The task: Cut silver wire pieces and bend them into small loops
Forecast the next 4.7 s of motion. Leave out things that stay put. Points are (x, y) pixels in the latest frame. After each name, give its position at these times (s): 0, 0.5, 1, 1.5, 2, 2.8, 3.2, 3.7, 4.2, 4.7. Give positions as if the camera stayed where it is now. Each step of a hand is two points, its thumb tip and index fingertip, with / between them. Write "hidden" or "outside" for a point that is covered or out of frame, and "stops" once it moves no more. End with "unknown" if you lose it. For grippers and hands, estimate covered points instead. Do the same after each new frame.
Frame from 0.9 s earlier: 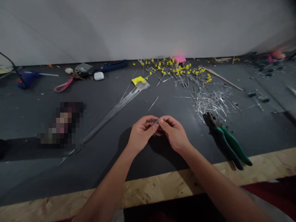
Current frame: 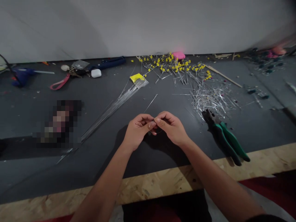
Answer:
silver wire loop: (153, 126) (156, 128) (154, 126) (153, 126) (152, 121) (154, 123) (157, 127) (158, 128) (158, 130) (159, 132)
left hand: (157, 123)/(153, 120) (157, 124)/(156, 122) (150, 120)/(148, 118) (154, 122)/(155, 124) (153, 122)/(154, 119) (151, 123)/(154, 120) (152, 124)/(155, 119) (152, 124)/(158, 121) (152, 127)/(158, 126) (155, 127)/(161, 123)
right hand: (156, 120)/(157, 122) (156, 119)/(158, 123) (156, 119)/(157, 122) (154, 121)/(154, 123) (155, 120)/(154, 121) (154, 120)/(154, 123) (155, 121)/(155, 124) (155, 121)/(156, 125) (156, 124)/(156, 127) (154, 124)/(156, 129)

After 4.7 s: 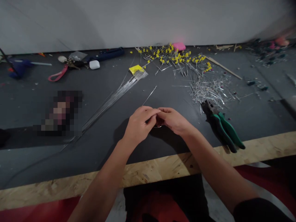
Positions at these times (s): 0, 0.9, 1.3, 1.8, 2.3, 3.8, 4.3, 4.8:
silver wire loop: (158, 121) (153, 112) (153, 112) (153, 112) (153, 117) (152, 113) stops
left hand: (154, 116)/(160, 112) (159, 117)/(156, 107) (156, 118)/(155, 107) (155, 112)/(152, 110) (150, 114)/(151, 115) (152, 111)/(152, 111) (151, 110)/(152, 110) (151, 111)/(151, 107)
right hand: (153, 113)/(155, 118) (156, 107)/(156, 110) (155, 108)/(155, 112) (155, 108)/(153, 109) (153, 111)/(152, 113) stops

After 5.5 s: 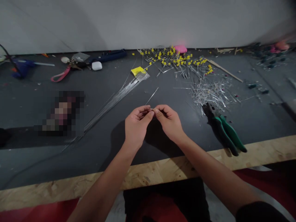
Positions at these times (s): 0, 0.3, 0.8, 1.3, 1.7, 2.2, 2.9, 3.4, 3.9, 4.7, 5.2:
silver wire loop: (153, 112) (153, 113) (153, 112) (154, 115) (153, 114) (154, 113) (154, 113) (152, 116) (150, 119) (154, 114) (155, 113)
left hand: (154, 112)/(150, 107) (152, 114)/(152, 109) (153, 115)/(151, 103) (152, 109)/(156, 112) (158, 116)/(155, 114) (157, 117)/(156, 113) (156, 114)/(155, 112) (155, 116)/(152, 108) (149, 113)/(147, 105) (155, 115)/(154, 110) (153, 116)/(156, 109)

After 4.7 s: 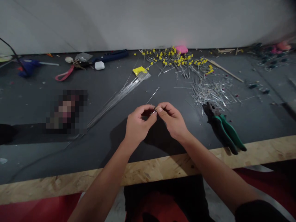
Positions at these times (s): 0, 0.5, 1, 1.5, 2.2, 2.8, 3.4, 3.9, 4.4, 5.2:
left hand: (156, 113)/(155, 109) (154, 113)/(157, 107) (154, 114)/(157, 110) (152, 116)/(159, 113) (156, 116)/(154, 114) (151, 115)/(153, 116) (156, 115)/(157, 112) (154, 115)/(156, 114) (154, 113)/(160, 109) (155, 112)/(154, 112)

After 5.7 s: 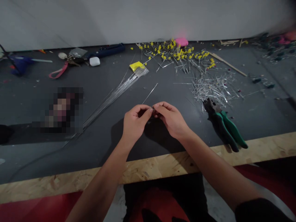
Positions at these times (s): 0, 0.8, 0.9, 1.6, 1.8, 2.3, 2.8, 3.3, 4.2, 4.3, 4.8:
left hand: (153, 110)/(152, 110) (150, 114)/(154, 113) (151, 112)/(153, 108) (152, 111)/(153, 108) (153, 112)/(152, 108) (152, 113)/(152, 109) (153, 113)/(155, 108) (150, 110)/(151, 108) (154, 112)/(152, 104) (153, 112)/(151, 103) (153, 114)/(158, 111)

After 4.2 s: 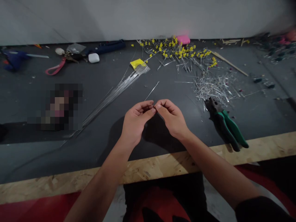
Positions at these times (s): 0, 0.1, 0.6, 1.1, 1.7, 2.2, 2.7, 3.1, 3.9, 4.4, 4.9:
silver wire loop: (153, 108) (153, 108) (158, 109) (156, 107) (155, 107) (155, 110) (155, 111) (154, 112) (154, 114) (153, 113) (153, 111)
left hand: (156, 110)/(153, 102) (156, 110)/(153, 102) (155, 113)/(161, 109) (155, 111)/(153, 102) (154, 108)/(154, 104) (154, 109)/(153, 105) (155, 109)/(155, 106) (153, 109)/(153, 106) (152, 110)/(154, 106) (151, 108)/(150, 105) (150, 107)/(149, 103)
right hand: (157, 106)/(156, 108) (157, 106)/(156, 109) (158, 105)/(157, 109) (160, 104)/(158, 106) (159, 103)/(158, 106) (156, 105)/(157, 108) (156, 106)/(157, 109) (155, 105)/(157, 109) (154, 105)/(156, 110) (157, 103)/(157, 105) (210, 114)/(218, 110)

